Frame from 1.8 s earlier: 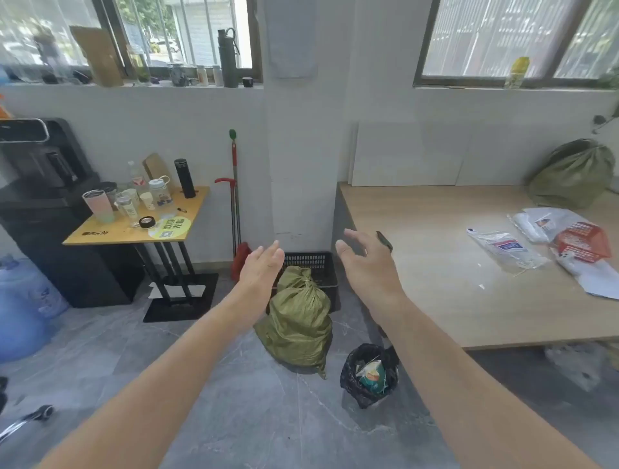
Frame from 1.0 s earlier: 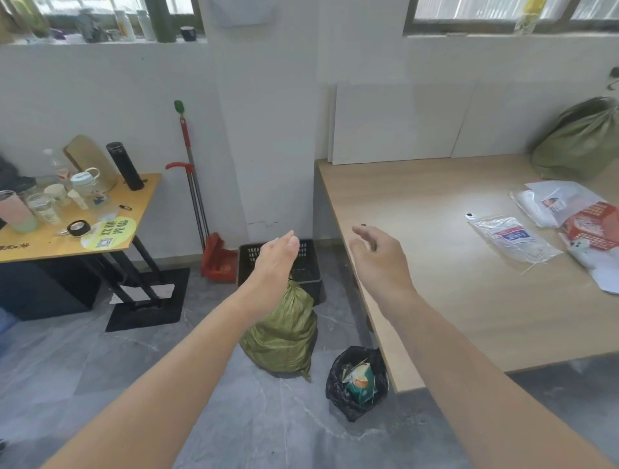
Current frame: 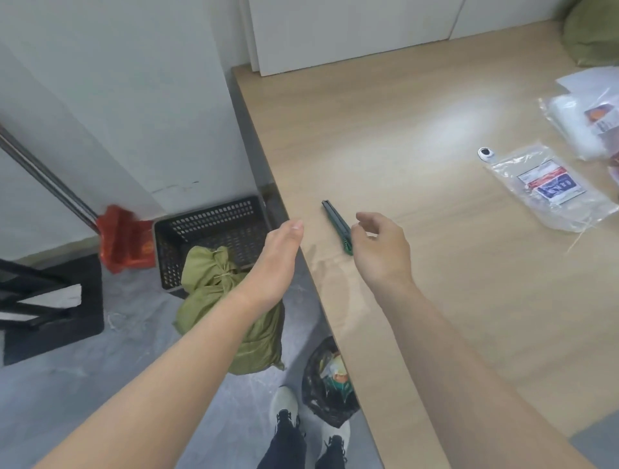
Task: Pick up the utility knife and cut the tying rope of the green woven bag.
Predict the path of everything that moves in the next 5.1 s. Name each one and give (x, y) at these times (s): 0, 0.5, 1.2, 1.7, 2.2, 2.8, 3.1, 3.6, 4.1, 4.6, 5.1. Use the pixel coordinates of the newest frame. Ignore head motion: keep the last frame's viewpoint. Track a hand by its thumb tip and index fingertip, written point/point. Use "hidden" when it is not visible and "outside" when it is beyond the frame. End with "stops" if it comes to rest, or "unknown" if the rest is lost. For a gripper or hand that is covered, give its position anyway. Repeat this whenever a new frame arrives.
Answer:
green and black utility knife: (339, 227) (338, 223) (296, 213) (208, 234) (184, 258) (234, 282) (244, 284) (244, 282) (232, 296) (228, 298) (223, 299)
thin white tying rope: (227, 276) (227, 276) (227, 276) (227, 276) (227, 276) (227, 276) (226, 274) (237, 278) (225, 291) (218, 293) (210, 287)
left hand: (295, 220)/(300, 213) (304, 225)/(307, 219) (242, 216)/(254, 206) (115, 230)/(141, 222) (113, 258)/(137, 250) (199, 290)/(209, 286) (214, 284)/(220, 279) (227, 287)/(230, 284) (214, 296)/(217, 300) (216, 308)/(214, 305) (207, 299)/(204, 301)
right hand: (361, 225)/(358, 212) (345, 242)/(347, 230) (295, 226)/(289, 224) (205, 243)/(197, 249) (180, 262)/(177, 268) (232, 286)/(229, 289) (249, 291)/(242, 293) (240, 289)/(242, 284) (222, 304)/(223, 300) (218, 302)/(217, 303) (225, 302)/(223, 295)

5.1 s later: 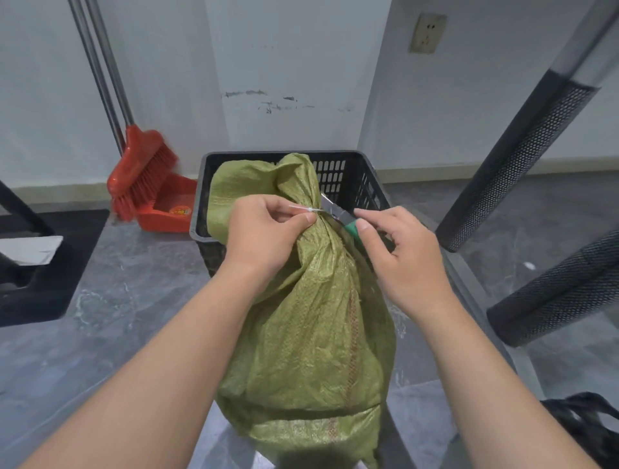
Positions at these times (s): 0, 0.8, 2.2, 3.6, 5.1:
green and black utility knife: (349, 223) (358, 230) (370, 230) (407, 231) (448, 300)
green woven bag: (309, 319) (312, 319) (312, 320) (317, 340) (319, 297)
thin white tying rope: (311, 209) (320, 210) (339, 195) (341, 246) (431, 260)
left hand: (314, 215)/(309, 215) (317, 215)/(317, 215) (329, 219)/(321, 221) (357, 250)/(356, 233) (458, 290)/(462, 292)
right hand: (364, 219)/(354, 211) (360, 233)/(365, 220) (363, 232)/(382, 234) (390, 229)/(398, 233) (435, 296)/(451, 312)

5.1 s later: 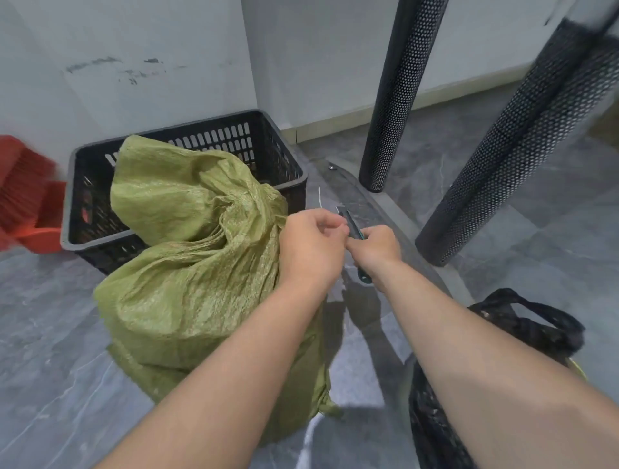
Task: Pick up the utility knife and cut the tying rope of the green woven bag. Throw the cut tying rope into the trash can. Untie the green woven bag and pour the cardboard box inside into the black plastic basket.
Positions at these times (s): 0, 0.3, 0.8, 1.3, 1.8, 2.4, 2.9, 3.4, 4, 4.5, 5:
green and black utility knife: (355, 240) (352, 258) (343, 306) (339, 302) (344, 316) stops
green woven bag: (208, 285) (208, 285) (208, 285) (208, 285) (208, 285) (208, 285) (208, 285) (208, 285) (208, 285) (208, 285) (209, 256)
thin white tying rope: (321, 203) (328, 246) (323, 286) (324, 284) (332, 302) (439, 383) (563, 399) (571, 399) hidden hidden hidden
left hand: (346, 227)/(349, 228) (340, 270)/(348, 267) (339, 275)/(345, 290) (332, 282)/(345, 300) (319, 299)/(346, 322) (377, 344)/(421, 363) (462, 362)/(481, 371) (425, 367)/(451, 375) (290, 293)/(325, 304) (160, 292)/(177, 253) (168, 285)/(157, 221)
right hand: (345, 240)/(359, 251) (351, 271)/(361, 267) (345, 309)/(349, 309) (344, 306)/(350, 305) (326, 296)/(313, 312) (443, 350)/(438, 342) (566, 406)/(565, 403) (560, 424)/(554, 417) (410, 320)/(398, 320) (267, 293)/(324, 268) (183, 242)/(269, 247)

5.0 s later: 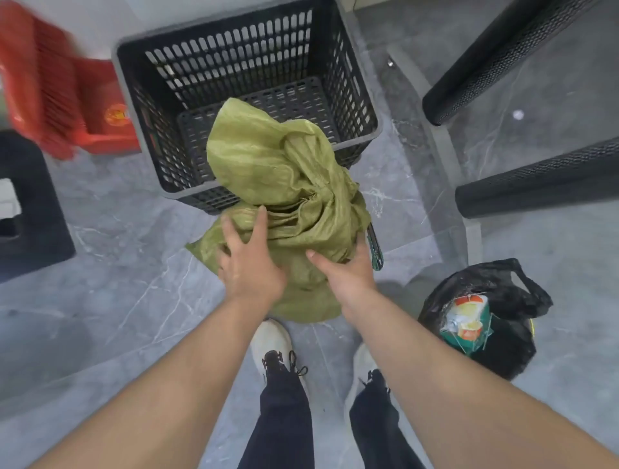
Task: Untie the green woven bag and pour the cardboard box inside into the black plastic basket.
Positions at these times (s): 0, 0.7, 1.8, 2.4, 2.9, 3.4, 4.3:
green woven bag: (290, 218) (280, 213) (266, 166) (263, 169) (274, 176) (265, 174) (277, 207)
left hand: (283, 269)/(263, 208) (250, 231)/(260, 225) (205, 7)/(164, 8) (237, 26)/outside (224, 74)/(192, 8) (199, 42)/(166, 49) (215, 138)/(216, 113)
right hand: (301, 248)/(349, 228) (308, 194)/(314, 229) (291, 8)/outside (262, 25)/(249, 34) (226, 20)/(241, 31) (200, 36)/(227, 62) (232, 114)/(247, 125)

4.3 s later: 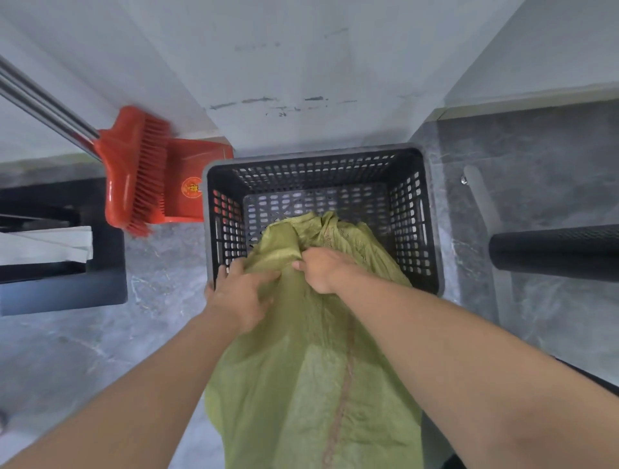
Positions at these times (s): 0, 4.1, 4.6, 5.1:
green woven bag: (317, 348) (291, 292) (291, 303) (281, 306)
left hand: (276, 298)/(282, 266) (192, 278)/(197, 279) (184, 271)/(183, 284) (164, 290)/(178, 304)
right hand: (296, 266)/(308, 272) (331, 104)/(287, 155) (283, 182)/(320, 213) (332, 80)/(337, 130)

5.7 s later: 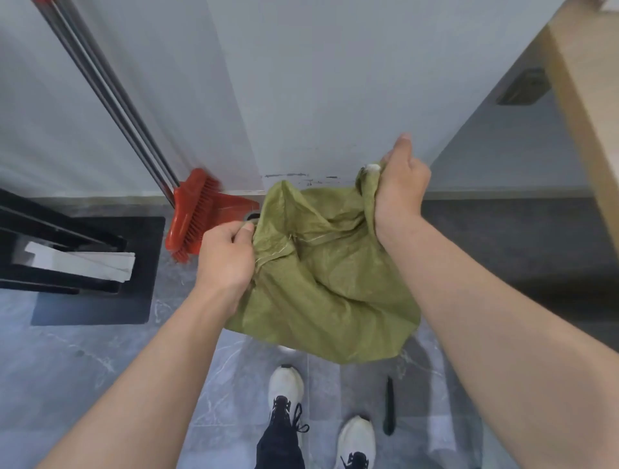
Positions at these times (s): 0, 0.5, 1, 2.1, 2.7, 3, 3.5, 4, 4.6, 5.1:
green woven bag: (324, 276) (351, 263) (349, 289) (398, 210) (455, 163) (499, 110) hidden hidden hidden hidden
left hand: (246, 222)/(253, 242) (281, 193)/(294, 213) (250, 274)/(267, 275) (292, 39)/(309, 60) outside unknown
right hand: (402, 141)/(394, 169) (367, 132)/(392, 140) (415, 217)/(383, 205) outside unknown

